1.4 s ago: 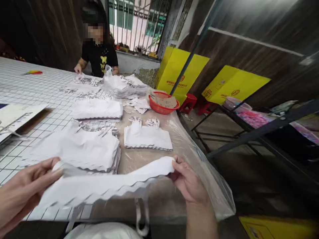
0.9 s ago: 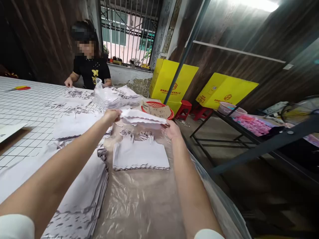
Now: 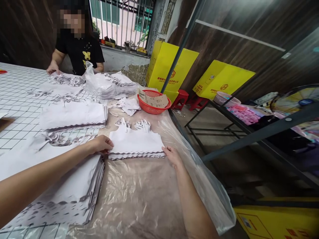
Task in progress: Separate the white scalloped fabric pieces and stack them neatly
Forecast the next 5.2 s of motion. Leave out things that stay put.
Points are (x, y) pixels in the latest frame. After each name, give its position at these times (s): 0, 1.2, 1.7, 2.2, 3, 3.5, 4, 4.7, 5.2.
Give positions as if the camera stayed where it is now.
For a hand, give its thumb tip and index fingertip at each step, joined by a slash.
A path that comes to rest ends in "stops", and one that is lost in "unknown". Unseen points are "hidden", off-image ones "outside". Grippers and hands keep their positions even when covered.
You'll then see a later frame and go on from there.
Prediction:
white scalloped fabric piece: (52, 169) (59, 164) (48, 173) (48, 181) (59, 189) (60, 201) (112, 145) (138, 121) (136, 141)
left hand: (115, 152)/(112, 147) outside outside outside outside outside (62, 126)/(63, 131) (114, 113)/(117, 114) (117, 149)/(110, 150)
right hand: (161, 147)/(165, 152) (91, 177)/(100, 181) (80, 188)/(96, 192) (85, 207)/(93, 197) (99, 207)/(103, 210) unknown

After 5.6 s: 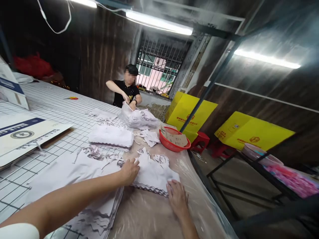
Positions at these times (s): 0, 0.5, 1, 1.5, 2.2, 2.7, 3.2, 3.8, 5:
white scalloped fabric piece: (75, 179) (75, 179) (72, 182) (74, 184) (75, 191) outside (131, 235) (137, 227) (136, 221)
left hand: (134, 175)/(138, 171) (78, 158)/(78, 154) (38, 176)/(36, 177) (28, 195)/(29, 195) (32, 201)/(28, 209) unknown
right hand: (168, 185)/(168, 181) (140, 194)/(139, 191) (107, 200)/(114, 199) (110, 202)/(118, 200) (114, 197)/(117, 207) (151, 223)/(143, 225) (167, 180)/(167, 182) (173, 160)/(173, 162) outside

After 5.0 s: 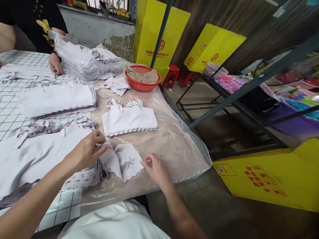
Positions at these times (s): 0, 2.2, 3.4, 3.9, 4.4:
white scalloped fabric piece: (119, 159) (129, 94) (132, 111) (133, 114) (122, 114)
left hand: (110, 144)/(101, 150) (111, 88)/(112, 90) (115, 124)/(106, 126) (118, 120)/(117, 116) (95, 120)/(95, 115)
right hand: (143, 160)/(147, 161) (147, 88)/(147, 90) (157, 120)/(161, 120) (150, 117)/(150, 111) (143, 118)/(146, 115)

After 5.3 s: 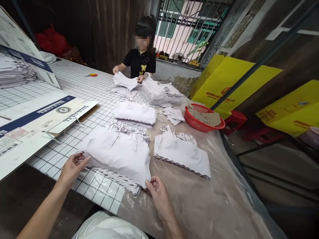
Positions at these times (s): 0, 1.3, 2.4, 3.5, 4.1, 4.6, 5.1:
white scalloped fabric piece: (118, 154) (165, 147) (186, 142) (180, 152) (184, 155) stops
right hand: (146, 178)/(149, 184) (223, 151)/(222, 154) (214, 152)/(215, 153) (197, 159)/(201, 154) (187, 157)/(187, 159) (140, 163)/(145, 170) (139, 163)/(142, 167)

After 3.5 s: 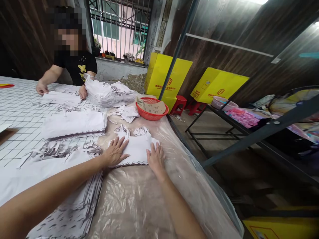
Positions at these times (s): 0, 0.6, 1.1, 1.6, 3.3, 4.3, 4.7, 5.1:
white scalloped fabric piece: (47, 183) (47, 183) (41, 180) (33, 186) (128, 127) (135, 141) (134, 147) (134, 149)
left hand: (129, 154)/(129, 141) (97, 147)/(97, 137) outside outside (93, 111)/(92, 119) (113, 144)/(110, 144) (115, 155)/(109, 156) (113, 155)/(107, 157)
right hand: (150, 149)/(153, 142) (136, 153)/(141, 153) (73, 190)/(86, 193) (74, 190)/(82, 191) (161, 116)/(160, 117) (158, 141)/(157, 143) (157, 148)/(161, 151) (160, 147)/(162, 146)

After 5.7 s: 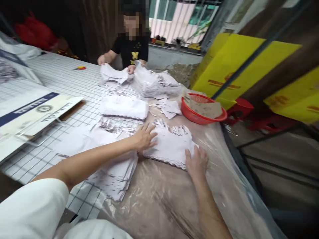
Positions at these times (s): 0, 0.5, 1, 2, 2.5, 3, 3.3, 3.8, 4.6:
white scalloped fabric piece: (95, 153) (102, 147) (98, 149) (96, 148) (98, 148) (96, 150) (96, 152) (90, 163) (85, 186)
left hand: (152, 142)/(153, 132) (68, 141)/(64, 140) (60, 143)/(61, 143) (57, 148)/(58, 149) (59, 149)/(56, 151) (55, 161)/(53, 162) (56, 173)/(56, 173) (48, 180)/(49, 178) (52, 195)/(47, 199)
right hand: (185, 148)/(189, 146) (118, 164)/(125, 168) (118, 165)/(123, 168) (121, 169)/(123, 167) (122, 169)/(122, 165) (121, 172)/(123, 168) (117, 169)/(124, 171) (119, 185)/(125, 189) (119, 188)/(123, 192)

